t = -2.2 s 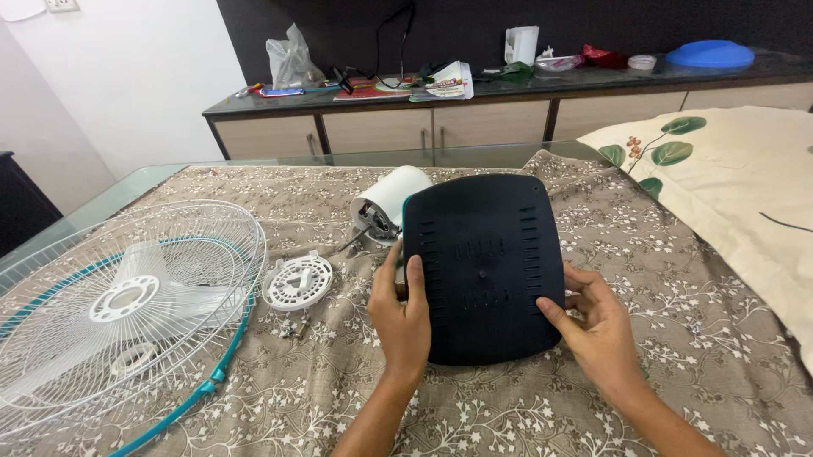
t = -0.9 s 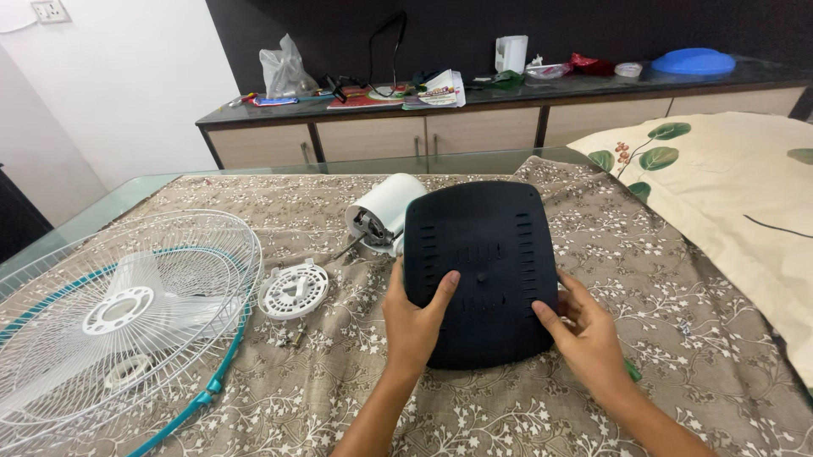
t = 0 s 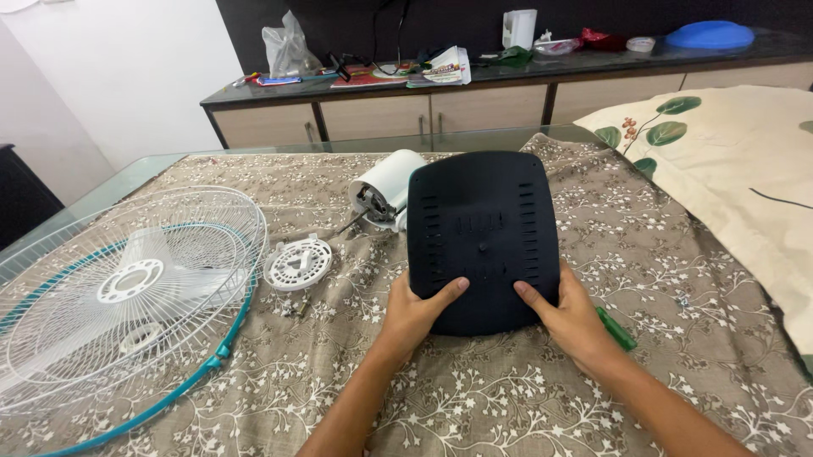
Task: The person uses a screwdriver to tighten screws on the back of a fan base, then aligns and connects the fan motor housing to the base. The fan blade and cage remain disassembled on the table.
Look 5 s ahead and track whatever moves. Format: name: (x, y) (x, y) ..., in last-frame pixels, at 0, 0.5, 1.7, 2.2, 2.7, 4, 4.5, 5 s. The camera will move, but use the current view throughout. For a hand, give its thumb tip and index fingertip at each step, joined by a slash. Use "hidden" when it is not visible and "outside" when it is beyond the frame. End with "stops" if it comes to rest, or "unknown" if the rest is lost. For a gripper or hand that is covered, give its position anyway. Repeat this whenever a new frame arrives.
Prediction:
small silver screw: hidden hidden hidden hidden hidden (582, 286) (545, 300) (544, 301)
left hand: (467, 283)/(457, 267) (467, 282)/(458, 269) (464, 275)/(446, 253) (468, 281)/(452, 261) (459, 270)/(440, 252) stops
right hand: (516, 283)/(527, 260) (520, 289)/(559, 238) (420, 155)/(462, 166) (461, 277)/(475, 214) (662, 284)/(655, 271) (599, 297)/(589, 283) (556, 308)/(548, 300) (552, 308)/(552, 303)

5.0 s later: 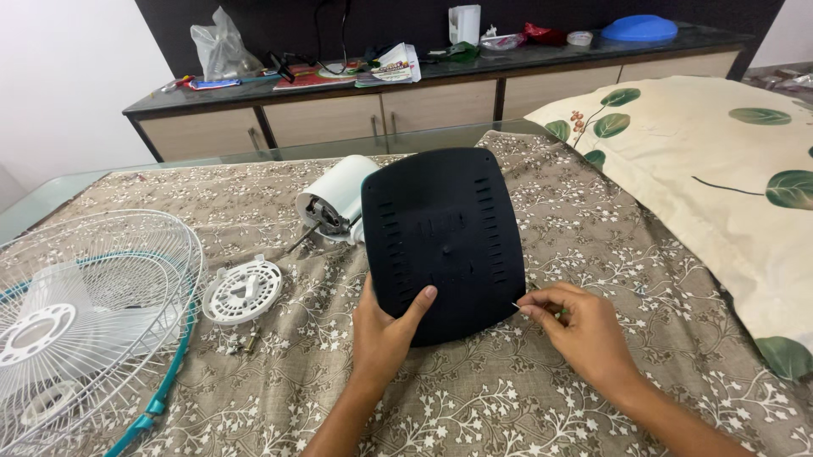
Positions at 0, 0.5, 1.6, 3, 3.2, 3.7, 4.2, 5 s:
green-handled screwdriver: (559, 315) hidden hidden (556, 319) (541, 314) (524, 311) (533, 317) (523, 313)
right hand: (525, 312)/(524, 307) (520, 312)/(519, 303) (551, 296)/(557, 296) (557, 330)/(550, 307) (555, 328)/(554, 314) (528, 322)/(549, 318) (547, 338)/(549, 318) (569, 341)/(532, 305)

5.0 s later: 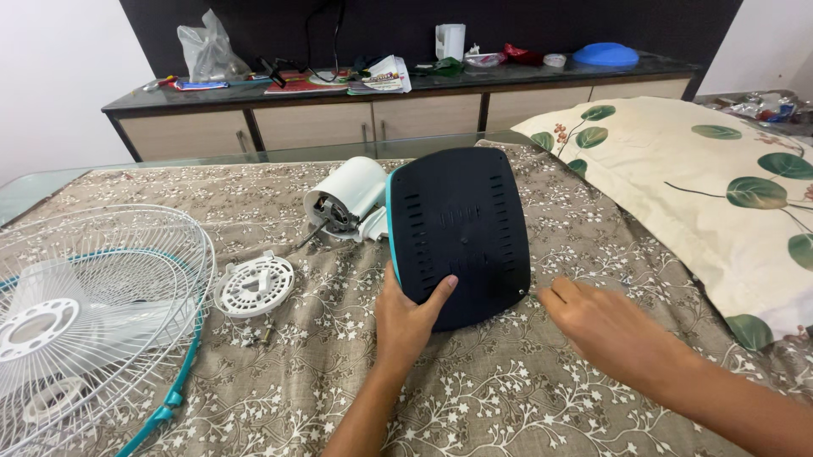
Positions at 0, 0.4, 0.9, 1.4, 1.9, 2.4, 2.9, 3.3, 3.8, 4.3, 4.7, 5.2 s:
green-handled screwdriver: (536, 296) (535, 296) (546, 299) (551, 301) (554, 301) (550, 297) (542, 298) (543, 298) (569, 310) (572, 300) (568, 304) (559, 307)
right hand: (577, 321)/(543, 289) (541, 311)/(564, 307) (562, 322)/(557, 296) (561, 317)/(574, 307) (569, 312)/(565, 285) (562, 316)/(570, 303) (558, 317)/(549, 282) (577, 321)/(557, 300) (565, 328)/(573, 306) (561, 313)/(574, 290) (560, 317)/(574, 297) (562, 324)/(570, 308)

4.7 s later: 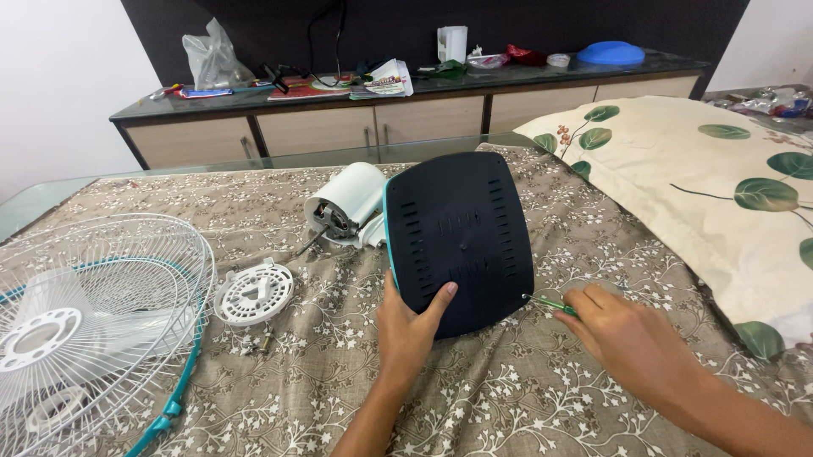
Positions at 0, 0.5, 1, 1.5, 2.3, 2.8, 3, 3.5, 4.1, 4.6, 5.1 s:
green-handled screwdriver: (565, 308) (556, 311) (540, 300) (542, 300) (534, 301) (534, 300) (533, 301) (533, 298) (532, 299) (528, 293) (554, 310)
right hand: (557, 322)/(571, 301) (560, 330)/(567, 313) (546, 304)/(567, 320) (582, 314)/(566, 302) (538, 304)/(554, 323) (572, 321)/(561, 310) (553, 319)/(561, 328) (540, 297)/(544, 325) (571, 312)/(562, 323) (533, 293)/(547, 319) (569, 321)/(566, 323)

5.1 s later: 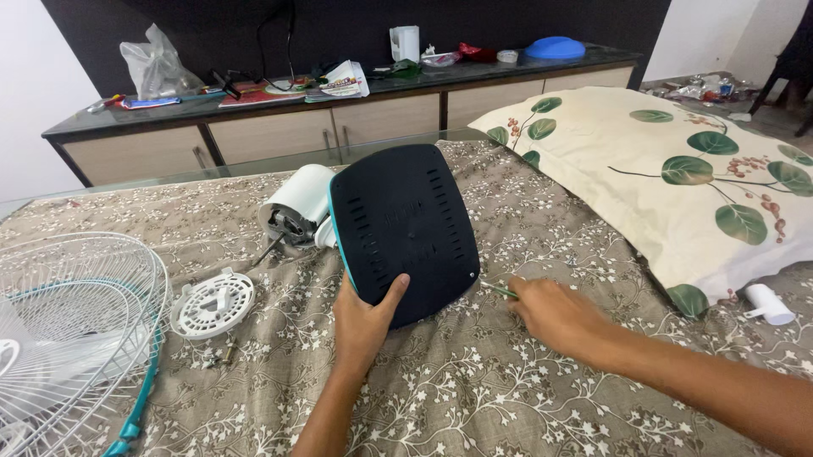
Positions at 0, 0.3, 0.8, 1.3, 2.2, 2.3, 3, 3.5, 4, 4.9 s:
green-handled screwdriver: (507, 292) (545, 310) hidden hidden hidden (591, 265) (591, 265) (591, 265) (591, 265) hidden
small silver screw: hidden hidden hidden hidden hidden (467, 297) (388, 323) (385, 326) (384, 324) (392, 324)
left hand: (406, 277)/(377, 258) (405, 278)/(376, 259) (402, 280)/(376, 261) (401, 277)/(375, 260) (380, 273)/(376, 268) (379, 272)/(377, 268) (370, 272)/(370, 287) (370, 271)/(369, 294) (369, 271)/(372, 301) (377, 272)/(375, 282)
right hand: (522, 302)/(520, 304) (554, 321)/(533, 298) (585, 291)/(574, 284) (596, 259)/(584, 246) (517, 281)/(514, 268) (475, 311)/(471, 298) (397, 331)/(396, 319) (391, 326)/(396, 317) (390, 327)/(395, 312) (523, 269)/(529, 264)

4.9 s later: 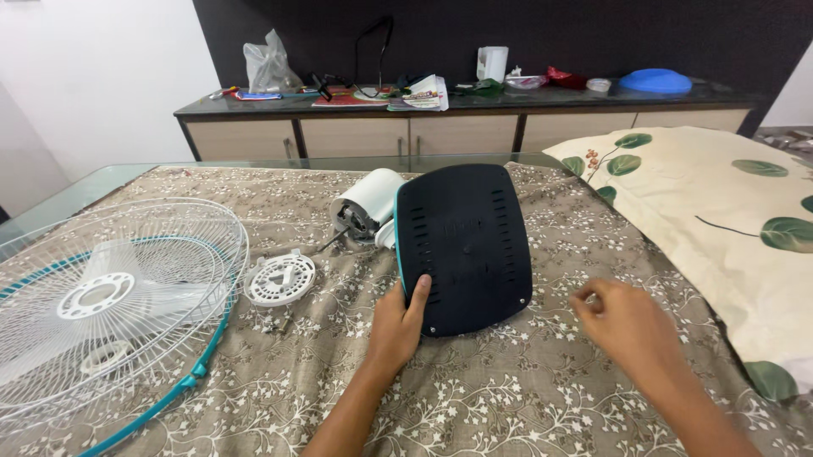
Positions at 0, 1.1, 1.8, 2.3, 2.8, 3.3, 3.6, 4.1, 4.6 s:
green-handled screwdriver: hidden (475, 340) (458, 338) (457, 339) (465, 350) (466, 355) (465, 358) (460, 356) (453, 348)
right hand: (573, 302)/(581, 299) (475, 346)/(480, 340) (460, 348)/(462, 332) (459, 352)/(460, 334) (465, 369)/(459, 347) (459, 367)/(453, 343) (459, 371)/(449, 343) (454, 371)/(451, 342) (456, 364)/(461, 346)

